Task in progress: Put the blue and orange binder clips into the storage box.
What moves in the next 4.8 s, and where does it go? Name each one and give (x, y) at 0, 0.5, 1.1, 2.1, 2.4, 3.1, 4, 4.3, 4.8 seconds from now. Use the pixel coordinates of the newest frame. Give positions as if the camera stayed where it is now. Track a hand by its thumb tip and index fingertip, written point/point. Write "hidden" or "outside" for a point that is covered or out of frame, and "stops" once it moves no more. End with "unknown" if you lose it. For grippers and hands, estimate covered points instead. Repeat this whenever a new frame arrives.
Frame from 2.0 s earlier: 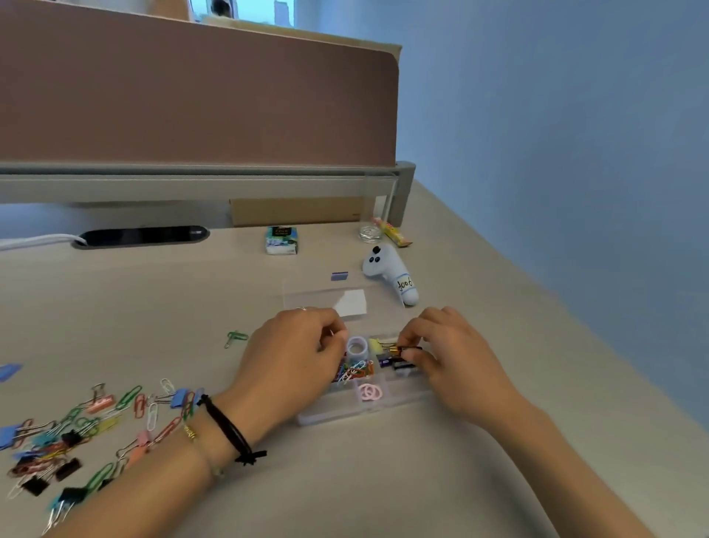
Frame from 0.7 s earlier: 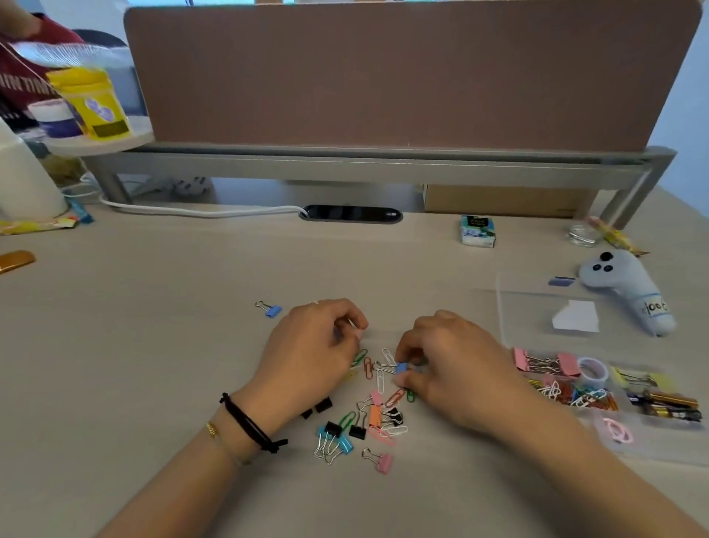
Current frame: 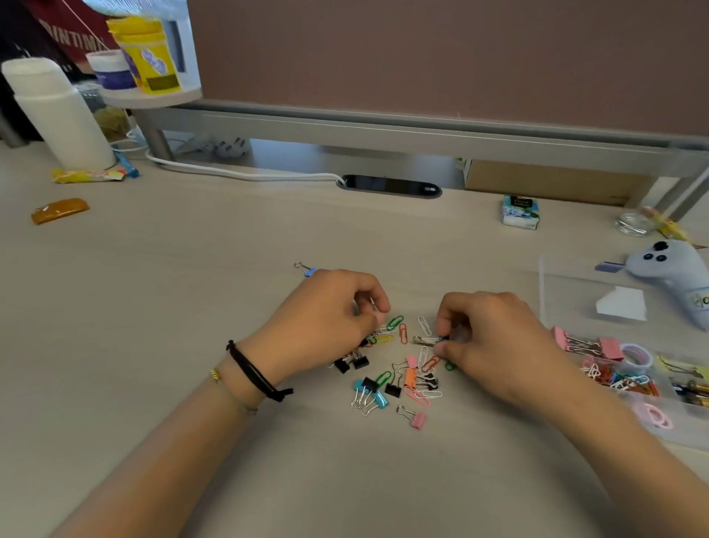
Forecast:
blue binder clip: (439, 341) (457, 319) (482, 307) hidden hidden (411, 296) (489, 299) (519, 301) outside
blue binder clip: (310, 272) (310, 272) (310, 272) (314, 269) (326, 258) hidden hidden hidden hidden
blue binder clip: (320, 320) (320, 320) (320, 320) (320, 320) (321, 323) (315, 289) hidden hidden hidden
orange binder clip: (411, 377) hidden hidden (246, 283) hidden hidden hidden hidden (615, 373)
orange binder clip: (376, 319) (376, 319) (376, 319) (376, 319) (376, 319) (376, 319) (384, 298) (470, 313) (681, 394)
left hand: (381, 315)/(389, 314) (424, 382)/(424, 362) (408, 341)/(427, 318) (260, 260)/(277, 263) (322, 317)/(322, 299) (310, 275)/(320, 295) (348, 296)/(360, 294) (435, 310)/(457, 314) (625, 352)/(662, 376)
right hand: (441, 347)/(445, 338) (448, 322)/(435, 321) (457, 308)/(465, 308) (301, 272)/(317, 266) (321, 249)/(326, 265) (401, 290)/(386, 290) (376, 295)/(399, 313) (460, 311)/(486, 325) (688, 393)/outside

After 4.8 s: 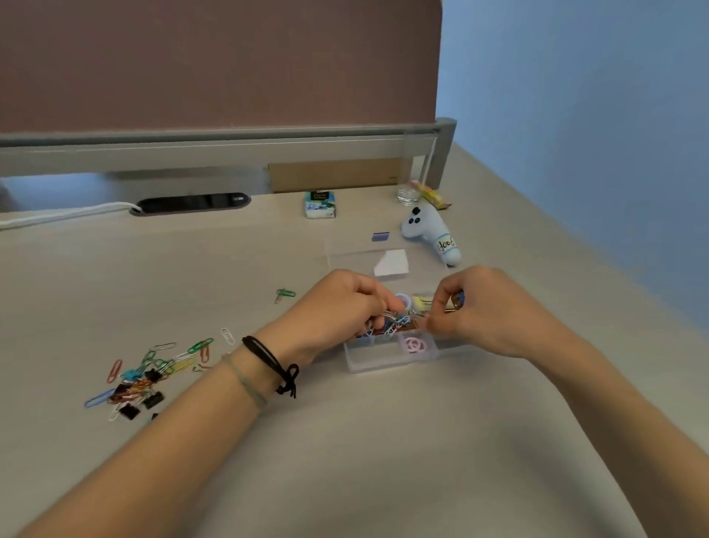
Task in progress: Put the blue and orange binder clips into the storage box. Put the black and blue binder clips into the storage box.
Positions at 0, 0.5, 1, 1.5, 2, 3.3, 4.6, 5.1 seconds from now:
blue binder clip: (459, 298) (497, 299) (501, 302) (505, 306) hidden (463, 331) (463, 331) hidden
blue binder clip: hidden hidden hidden (495, 312) (472, 331) (472, 331) hidden hidden
blue binder clip: hidden (420, 307) (461, 335) (461, 335) (461, 335) hidden hidden hidden
orange binder clip: (377, 323) hidden hidden hidden (443, 343) hidden hidden hidden
orange binder clip: (422, 322) (461, 339) (461, 339) (461, 339) hidden hidden hidden hidden
left hand: (380, 303)/(403, 314) (432, 317)/(444, 315) (442, 330)/(467, 313) (431, 331)/(468, 313) (435, 326)/(451, 319) (441, 328)/(446, 334) (156, 347)/(171, 347) (115, 369)/(127, 367)
right hand: (424, 320)/(438, 320) (451, 311)/(482, 321) (481, 312)/(471, 301) (487, 324)/(470, 308) (466, 306)/(467, 306) (481, 317)/(465, 317) (164, 416)/(154, 404) (160, 420)/(150, 413)

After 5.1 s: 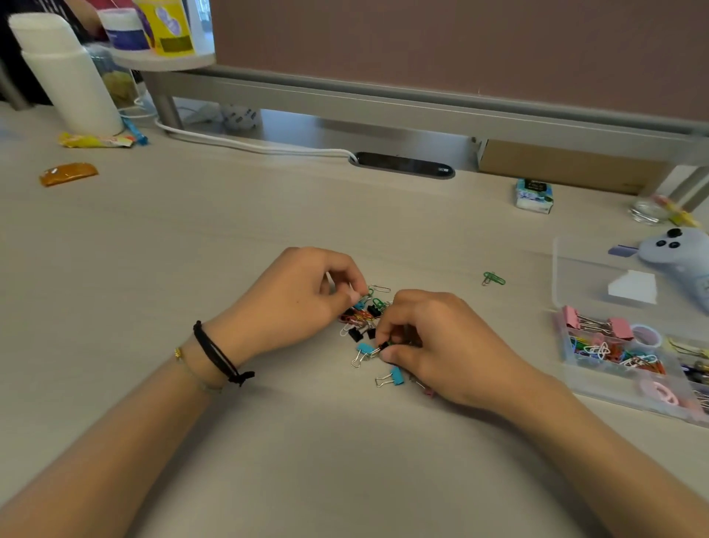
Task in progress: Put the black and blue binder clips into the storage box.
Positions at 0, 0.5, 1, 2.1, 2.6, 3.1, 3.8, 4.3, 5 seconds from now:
left hand: (354, 294)/(365, 296) (371, 334)/(366, 321) (349, 285)/(355, 299) (348, 282)/(349, 285) (358, 299)/(357, 293) (351, 321)/(359, 316) (356, 296)/(341, 301) (350, 311)/(348, 303) (326, 256)/(325, 268)
right hand: (382, 352)/(376, 343) (398, 294)/(382, 295) (367, 313)/(399, 316) (363, 273)/(382, 292) (372, 254)/(381, 267) (389, 264)/(373, 283) (378, 285)/(378, 287) (390, 237)/(406, 261) (384, 343)/(374, 330)

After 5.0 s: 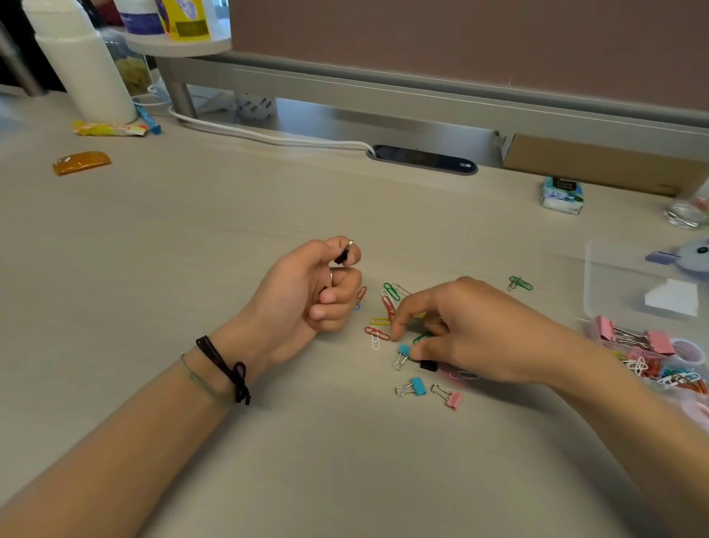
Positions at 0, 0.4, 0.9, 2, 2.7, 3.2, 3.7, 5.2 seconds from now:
pink binder clip: (452, 399) (452, 399) (452, 399) (452, 399) (499, 343) (549, 341) hidden hidden
bunch of black and teal binder clips: (339, 261) (336, 305) hidden (392, 314) hidden hidden (400, 332) (429, 296)
bunch of black and teal binder clips: hidden hidden hidden (525, 369) (551, 360) (569, 354) hidden (626, 339)
left hand: (346, 256)/(345, 270) (366, 268)/(344, 293) (373, 267)/(361, 294) (410, 266)/(395, 299) (469, 356)/(423, 339) (428, 308)/(425, 333) (423, 290)/(404, 320) (435, 264)/(442, 278)
right hand: (405, 349)/(394, 335) (406, 336)/(397, 326) (392, 342)/(388, 329) (450, 367)/(483, 391) (503, 340)/(511, 362) (521, 319)/(560, 336) (471, 350)/(481, 359) (595, 294)/(580, 294)

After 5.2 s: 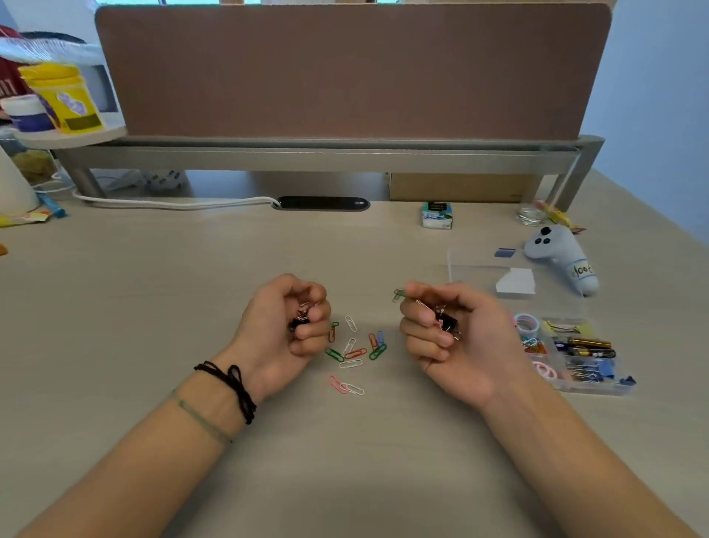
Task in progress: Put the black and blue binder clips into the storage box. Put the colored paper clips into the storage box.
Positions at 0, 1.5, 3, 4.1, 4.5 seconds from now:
bunch of black and teal binder clips: (300, 318) (500, 369) stops
bunch of black and teal binder clips: (445, 321) (589, 320) (519, 368) stops
bunch of colored paper clips: (351, 348) (351, 348) (351, 348) (351, 348) (307, 337)
left hand: (312, 291)/(313, 301) (495, 274)/(525, 292) (507, 356)/(502, 344) (258, 283)/(280, 285) (289, 302)/(310, 291)
right hand: (424, 291)/(408, 293) (585, 268)/(588, 301) (507, 350)/(509, 347) (368, 321)/(379, 286) (324, 369)/(326, 314)

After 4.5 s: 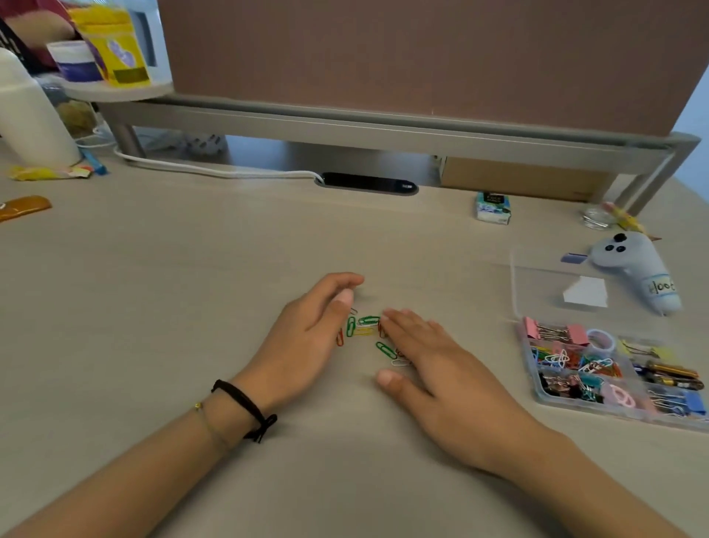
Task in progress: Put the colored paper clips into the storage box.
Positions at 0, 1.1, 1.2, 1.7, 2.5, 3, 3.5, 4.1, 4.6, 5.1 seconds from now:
bunch of colored paper clips: (363, 332) (368, 322) (366, 321) (359, 314) (348, 302) (335, 283) (493, 284) hidden hidden (606, 346)
left hand: (346, 292)/(366, 281) (316, 259)/(344, 255) (316, 259)/(344, 254) (321, 260)/(345, 249) (346, 267)/(384, 259) (330, 247)/(340, 264) (487, 242)/(503, 265) (585, 253)/(594, 303) (590, 262)/(594, 315) (619, 265)/(637, 320)
right hand: (379, 367)/(380, 307) (362, 323)/(372, 319) (365, 326)/(375, 325) (364, 313)/(392, 330) (305, 253)/(329, 270) (405, 244)/(441, 274) (622, 289)/(633, 329) (674, 311)/(675, 343) (669, 314)/(674, 347) (670, 315)/(674, 346)

